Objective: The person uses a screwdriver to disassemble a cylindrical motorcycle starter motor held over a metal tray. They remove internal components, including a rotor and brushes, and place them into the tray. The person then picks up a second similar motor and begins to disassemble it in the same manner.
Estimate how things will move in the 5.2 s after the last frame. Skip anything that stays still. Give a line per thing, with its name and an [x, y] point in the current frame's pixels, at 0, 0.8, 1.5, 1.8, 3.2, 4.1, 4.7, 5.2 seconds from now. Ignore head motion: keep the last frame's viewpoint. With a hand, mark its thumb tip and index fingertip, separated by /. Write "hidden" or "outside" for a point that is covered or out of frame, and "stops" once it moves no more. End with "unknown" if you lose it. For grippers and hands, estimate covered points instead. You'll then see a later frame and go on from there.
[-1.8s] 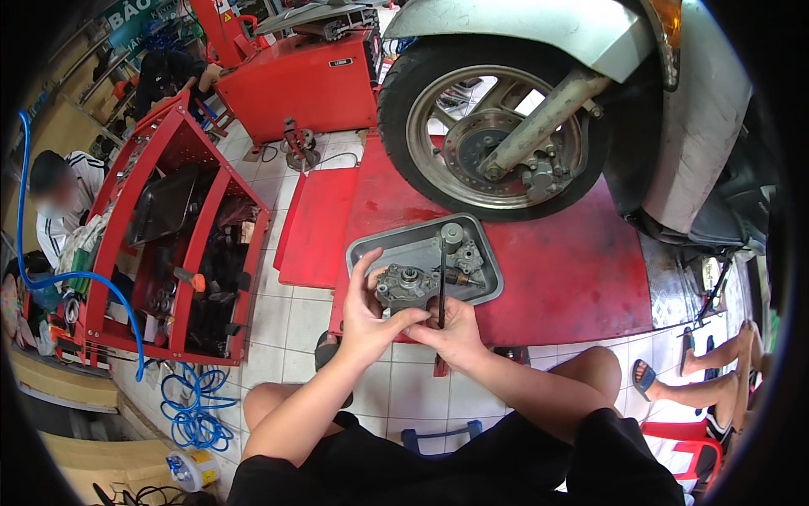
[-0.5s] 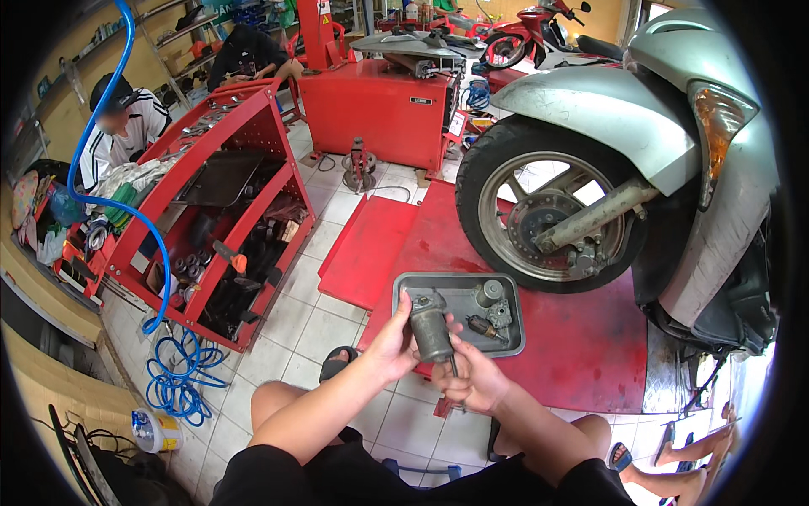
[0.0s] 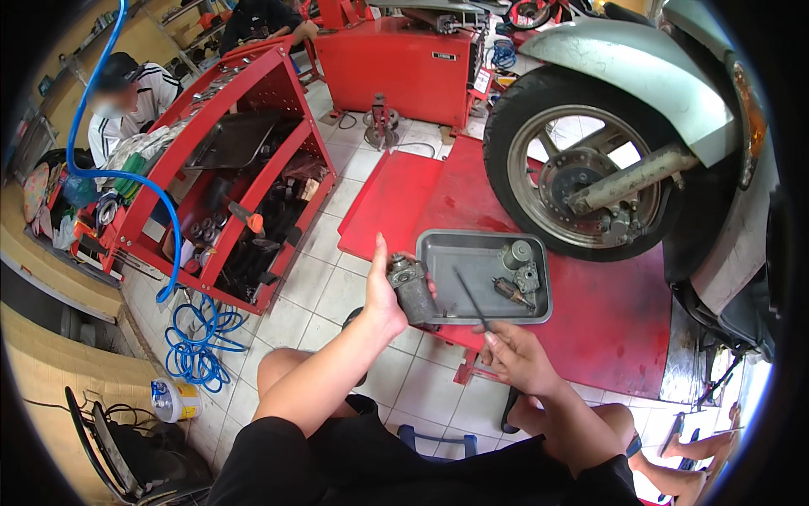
grey cylindrical starter motor: [412, 290] [408, 278] [416, 283] [428, 282] [432, 282] [431, 274] [436, 278] [438, 278]
long black screwdriver shaft: [482, 319] [461, 337] [460, 358] [462, 360] [462, 356] [476, 341] stops
left hand: [376, 236]/[414, 256] [378, 234]/[402, 252] [420, 261]/[413, 256] [435, 253]/[425, 255] [444, 247]/[431, 257] [440, 236]/[431, 249] [448, 247]/[435, 253] [449, 245]/[436, 255]
right hand: [490, 336]/[475, 333] [478, 352]/[458, 360] [467, 371]/[456, 380] [459, 383]/[460, 371] [464, 361]/[447, 349] [473, 343]/[463, 351] [472, 350]/[456, 346] [465, 351]/[454, 345]

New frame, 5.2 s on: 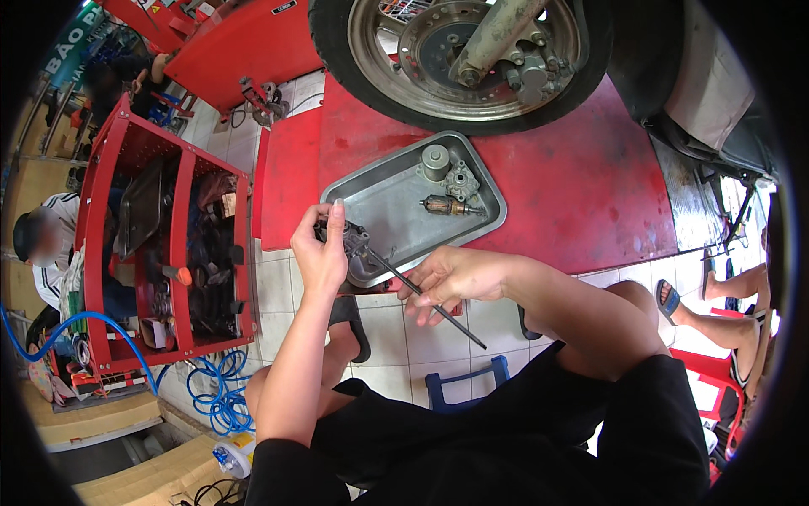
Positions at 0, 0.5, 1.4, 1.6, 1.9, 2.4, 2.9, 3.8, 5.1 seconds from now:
grey cylindrical starter motor: [350, 242] [349, 241] [337, 237] [330, 235] [312, 235] [305, 244] [309, 238] [324, 245] [321, 233]
long black screwdriver shaft: [425, 296] [429, 296] [439, 286] [442, 273] [470, 218] [471, 222] [461, 236] [421, 240] [401, 282]
left hand: [340, 203]/[339, 216] [339, 202]/[338, 216] [326, 199]/[327, 214] [312, 195]/[320, 211] [276, 189]/[304, 210] [265, 199]/[295, 221] [271, 193]/[298, 217] [277, 196]/[315, 216] [285, 197]/[311, 208]
right hand: [413, 309]/[404, 303] [412, 309]/[405, 297] [419, 285]/[419, 287] [419, 266]/[426, 271] [469, 222]/[469, 221] [462, 229]/[463, 228] [457, 242]/[453, 238] [422, 246]/[417, 236] [413, 291]/[395, 290]

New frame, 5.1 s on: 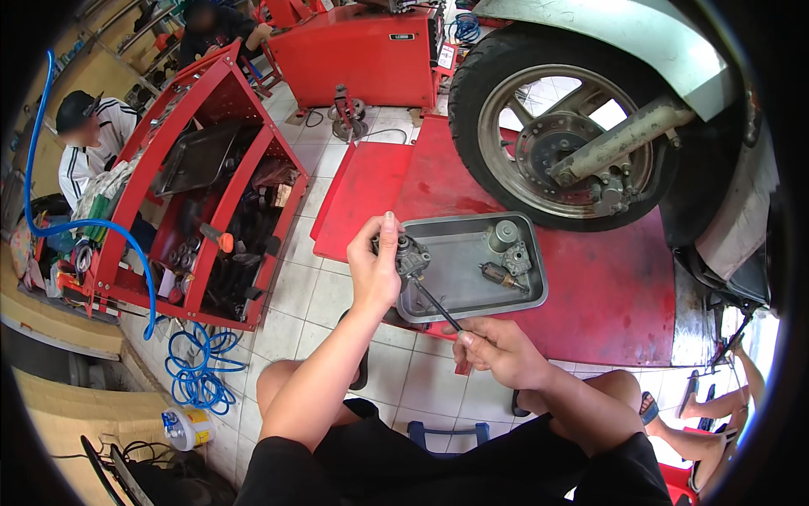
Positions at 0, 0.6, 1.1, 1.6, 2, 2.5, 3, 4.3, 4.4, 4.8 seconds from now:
grey cylindrical starter motor: [406, 259] [409, 263] [405, 260] [412, 267] [427, 272] [431, 276] [432, 280] [425, 276] [426, 277] [420, 271]
long black screwdriver shaft: [455, 325] [455, 331] [457, 331] [462, 333] [457, 348] [459, 348] [460, 358] [459, 344] [453, 346] [464, 332]
left hand: [390, 215]/[401, 234] [396, 218]/[404, 232] [390, 218]/[400, 235] [407, 232]/[403, 234] [436, 240]/[423, 243] [441, 241]/[429, 245] [442, 240]/[429, 245] [435, 235]/[419, 246] [436, 236]/[421, 247] [429, 231]/[414, 243]
right hand: [465, 336]/[446, 330] [462, 339]/[441, 335] [464, 338]/[442, 334] [462, 337]/[447, 339] [450, 348]/[440, 331] [446, 349]/[444, 348] [448, 362]/[442, 347] [448, 354]/[442, 337] [449, 350]/[441, 335] [466, 334]/[453, 318]

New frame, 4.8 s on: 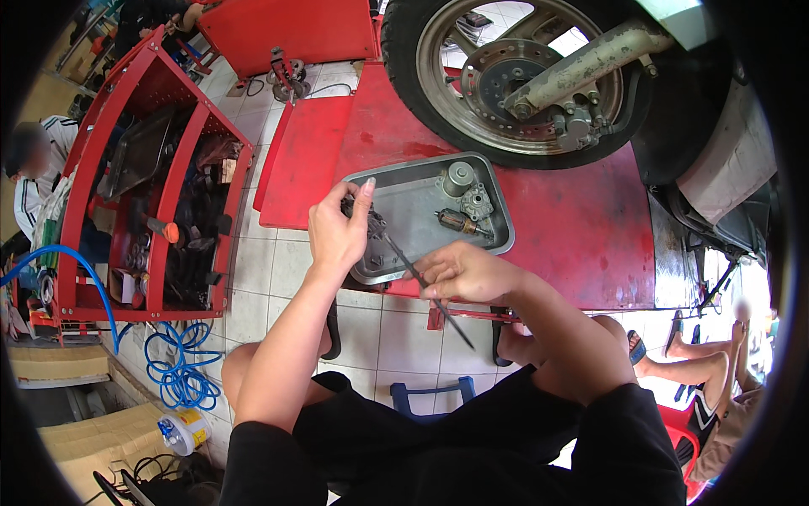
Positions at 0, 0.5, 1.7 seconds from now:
grey cylindrical starter motor: [369, 228] [336, 221] [305, 221]
long black screwdriver shaft: [427, 290] [467, 245] [462, 238]
left hand: [372, 183]/[359, 198] [300, 157]/[332, 186] [254, 174]/[295, 187]
right hand: [428, 292]/[413, 275] [455, 248]/[449, 237] [457, 247]/[453, 243]

